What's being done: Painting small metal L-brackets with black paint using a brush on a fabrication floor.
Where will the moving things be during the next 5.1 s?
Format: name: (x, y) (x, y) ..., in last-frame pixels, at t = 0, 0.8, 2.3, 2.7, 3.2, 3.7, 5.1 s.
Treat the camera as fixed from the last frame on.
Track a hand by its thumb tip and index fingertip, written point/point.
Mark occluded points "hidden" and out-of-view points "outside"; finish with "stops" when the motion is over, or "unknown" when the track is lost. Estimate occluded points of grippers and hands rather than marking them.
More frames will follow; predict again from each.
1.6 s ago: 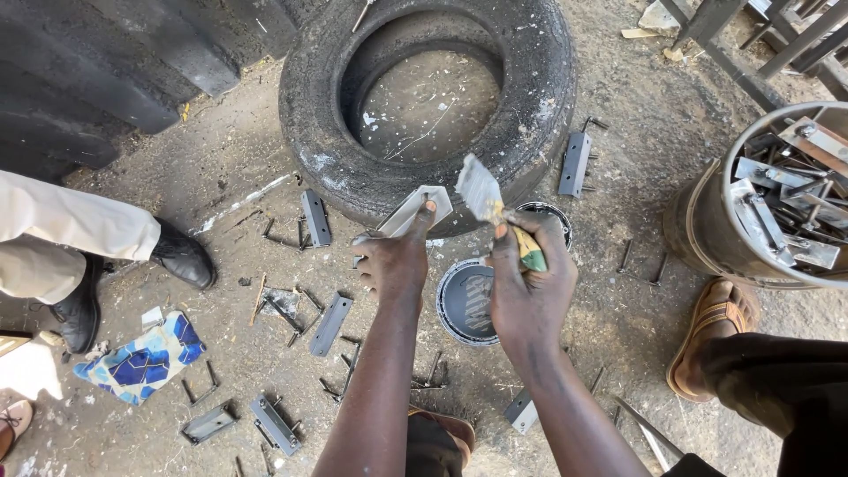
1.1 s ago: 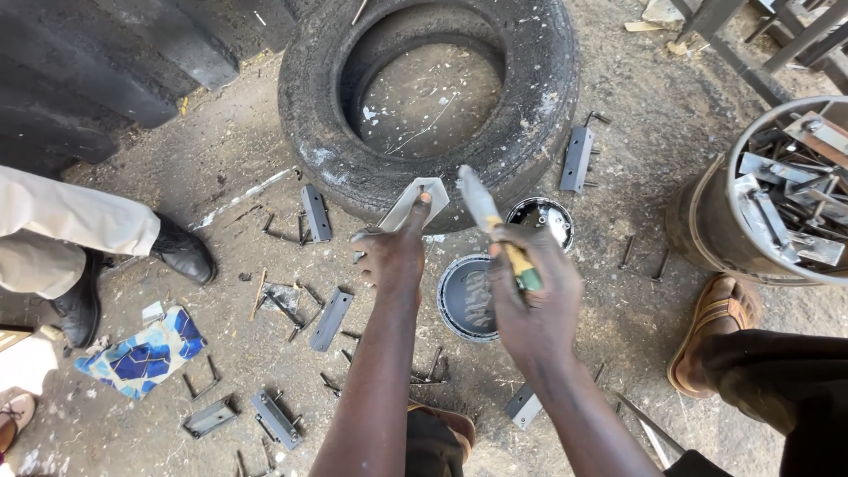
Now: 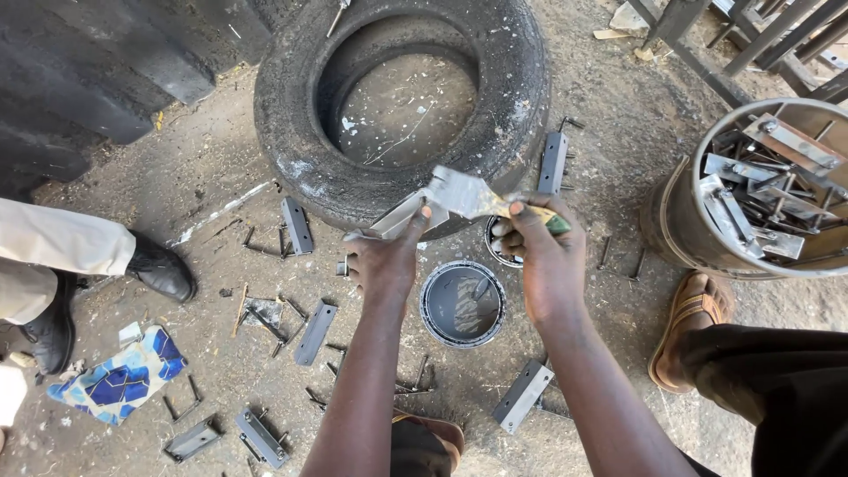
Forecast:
grey metal L-bracket: (411, 216) (405, 212) (399, 208) (405, 207) (443, 217) (459, 209) (456, 176)
paintbrush with green and yellow handle: (496, 204) (531, 206) (549, 175) (533, 180) (568, 229) (544, 222) (544, 222)
metal plate with two long bolts: (619, 265) (619, 265) (619, 265) (619, 265) (619, 265) (619, 265) (568, 156)
left hand: (429, 207)/(363, 245) (410, 207)/(365, 239) (367, 197)/(374, 219) (388, 197)/(385, 209) (453, 214)/(384, 234) (462, 203)/(421, 228) (415, 165)/(422, 198)
right hand: (516, 207)/(510, 202) (545, 224)/(536, 210) (532, 187)/(513, 184) (526, 193)/(509, 187) (582, 250)/(576, 253) (579, 271)/(591, 273) (585, 161)/(570, 167)

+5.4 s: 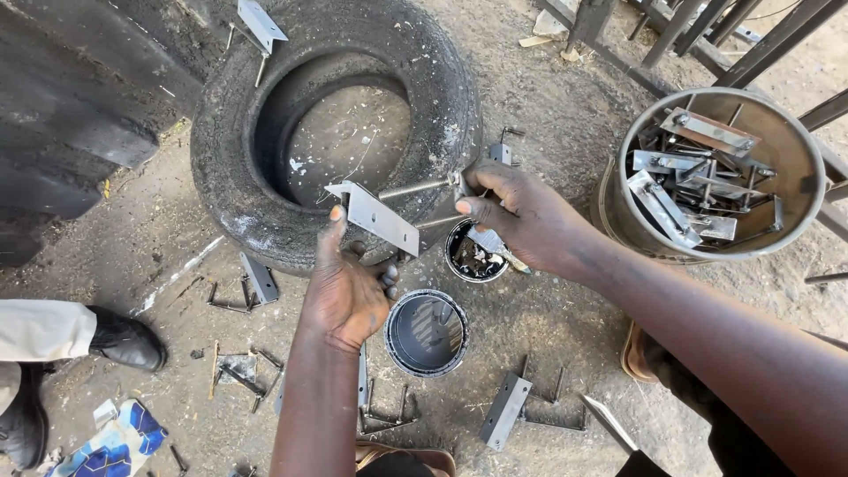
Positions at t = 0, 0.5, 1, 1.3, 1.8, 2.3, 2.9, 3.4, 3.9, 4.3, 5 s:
grey metal L-bracket: (376, 216) (369, 218) (366, 216) (366, 215) (369, 215) (367, 216) (376, 215) (388, 214) (389, 212) (386, 212) (394, 208)
metal plate with two long bolts: (450, 197) (433, 217) (433, 217) (434, 214) (434, 216) (433, 215) (434, 223) (447, 222) stops
left hand: (333, 212)/(356, 243) (330, 213)/(356, 247) (325, 213)/(353, 248) (326, 210)/(356, 245) (329, 209)/(358, 245) (328, 212)/(356, 245) (350, 204)/(362, 237) (365, 210)/(376, 236) (373, 212)/(383, 226) (398, 198)/(390, 223) (398, 216)/(383, 240)
right hand: (467, 200)/(462, 204) (446, 217)/(448, 218) (448, 217)/(448, 216) (451, 215)/(449, 214) (450, 215)/(450, 212) (449, 213)/(449, 213) (440, 198)/(448, 221) (431, 205)/(453, 224) (425, 202)/(447, 214) (435, 198)/(448, 217) (452, 200)/(456, 214)

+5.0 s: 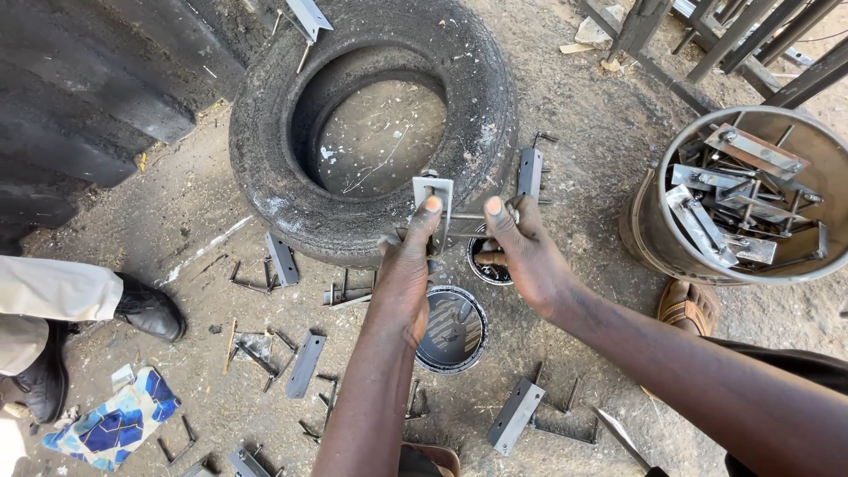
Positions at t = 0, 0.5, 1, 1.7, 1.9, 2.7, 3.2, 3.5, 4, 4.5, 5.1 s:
grey metal L-bracket: (435, 204) (425, 214) (439, 210) (444, 226) (445, 226) (436, 222) (442, 220) (444, 217) (460, 238) (440, 218) (464, 233)
metal plate with two long bolts: (482, 223) (471, 231) (488, 207) (493, 198) (492, 198) (487, 223) (480, 239) (478, 236) (488, 238) (492, 231) (507, 247)
left hand: (441, 212)/(418, 235) (434, 217)/(435, 231) (445, 226)/(435, 234) (422, 218)/(445, 250) (427, 211)/(454, 246) (417, 217)/(430, 247) (444, 230)/(430, 242) (445, 225)/(439, 239) (464, 256)/(428, 241) (446, 225)/(416, 234) (483, 236)/(423, 224)
right hand: (494, 201)/(493, 216) (491, 206)/(484, 218) (489, 176)/(490, 181) (469, 231)/(496, 172) (454, 248)/(500, 148) (498, 193)/(497, 222) (488, 233)/(495, 232) (483, 243)/(481, 242) (475, 255)/(464, 234) (501, 191)/(488, 221) (504, 191)/(485, 231)

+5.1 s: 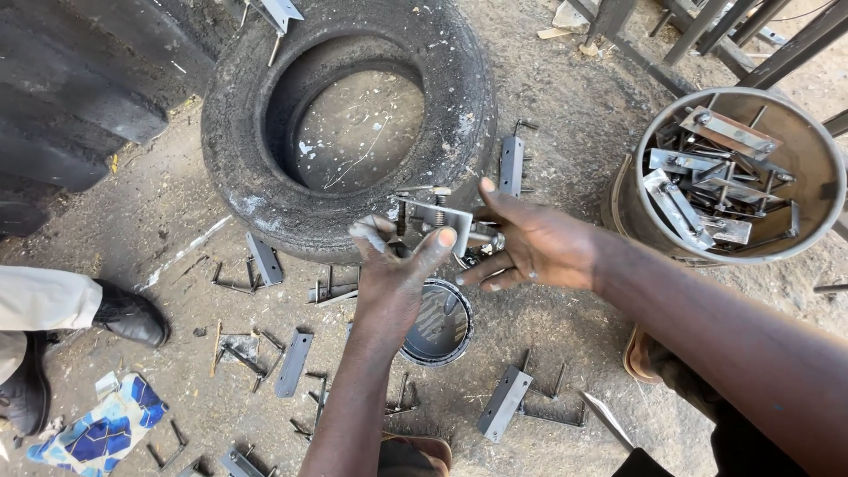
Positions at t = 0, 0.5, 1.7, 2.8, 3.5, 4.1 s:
grey metal L-bracket: (440, 223) (442, 224) (437, 255) (498, 275) (488, 270) (484, 264)
metal plate with two long bolts: (485, 235) (488, 238) (476, 241) (535, 257) (522, 248) (525, 246)
left hand: (458, 225)/(399, 214) (475, 256)/(395, 221) (423, 229)/(429, 278) (472, 252)/(458, 286) (454, 248)/(449, 241) (473, 261)/(457, 253)
right hand: (478, 178)/(464, 219) (487, 254)/(461, 211) (474, 220)/(467, 207) (511, 229)/(512, 230) (503, 219)/(499, 208) (510, 219)/(496, 203)

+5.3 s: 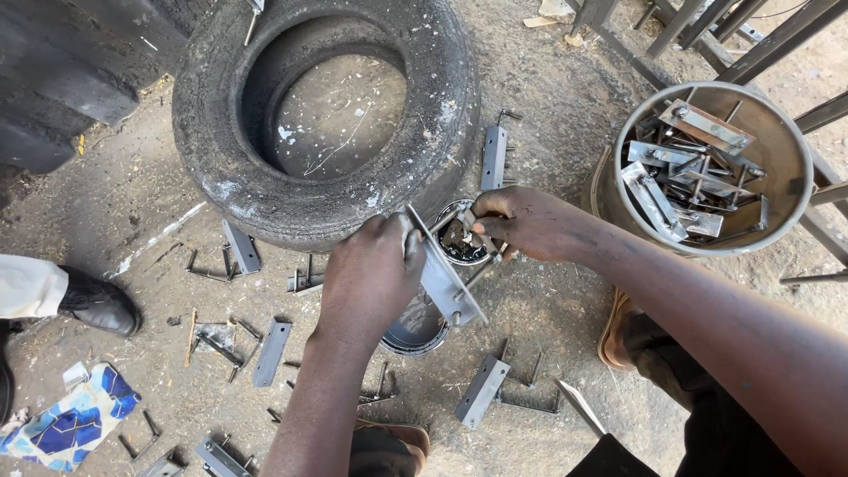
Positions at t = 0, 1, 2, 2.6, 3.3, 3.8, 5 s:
grey metal L-bracket: (444, 272) (443, 256) (429, 239) (422, 243) (398, 216) (401, 202) (401, 206)
metal plate with two long bolts: (476, 240) (465, 216) (459, 215) (456, 229) (434, 192) (421, 187) (426, 196)
left hand: (415, 244)/(406, 246) (407, 208)/(395, 214) (381, 224)/(372, 234) (390, 226)/(408, 254) (380, 210)/(395, 226) (387, 207)/(407, 224) (385, 203)/(414, 227)
right hand: (479, 225)/(470, 225) (475, 191)/(460, 190) (470, 187)/(462, 184) (457, 204)/(456, 196) (431, 232)/(450, 164) (436, 215)/(433, 168) (440, 215)/(440, 185)

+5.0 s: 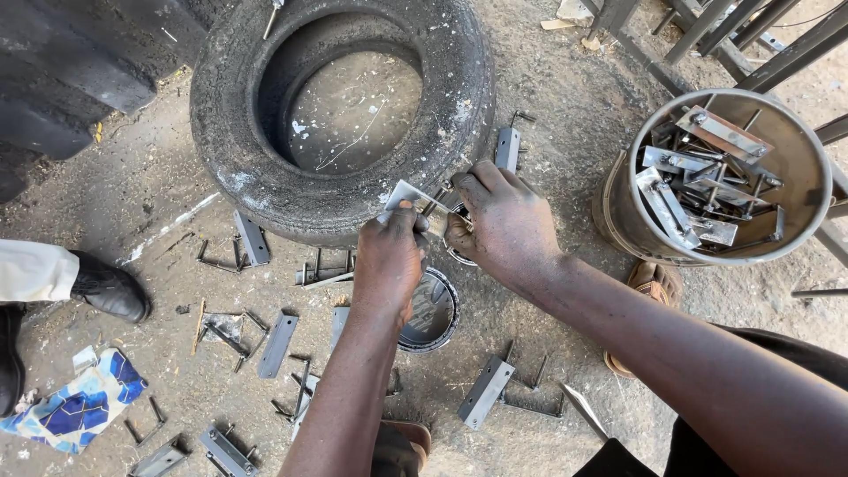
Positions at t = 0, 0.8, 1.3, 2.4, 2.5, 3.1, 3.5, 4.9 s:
grey metal L-bracket: (417, 207) (421, 210) (422, 218) (393, 218) (383, 221) (356, 218) (345, 222) (255, 237)
paintbrush with green and yellow handle: (504, 240) (504, 240) (504, 240) (504, 240) (504, 240) (498, 229) (505, 230) (416, 298)
metal plate with two long bolts: (443, 197) (454, 222) (447, 225) (420, 235) (412, 236) (379, 224) (369, 223) (289, 238)
left hand: (403, 203)/(430, 228) (414, 207)/(424, 240) (410, 225)/(395, 230) (368, 206)/(369, 223) (358, 209)/(361, 225) (317, 209)/(344, 229) (300, 216)/(314, 238) (215, 232)/(257, 236)
right hand: (456, 217)/(456, 186) (465, 223)/(469, 222) (452, 223)/(462, 224) (465, 215)/(461, 202) (489, 207)/(485, 197) (512, 251)/(527, 238) (515, 247)/(525, 242) (427, 305)/(438, 314)

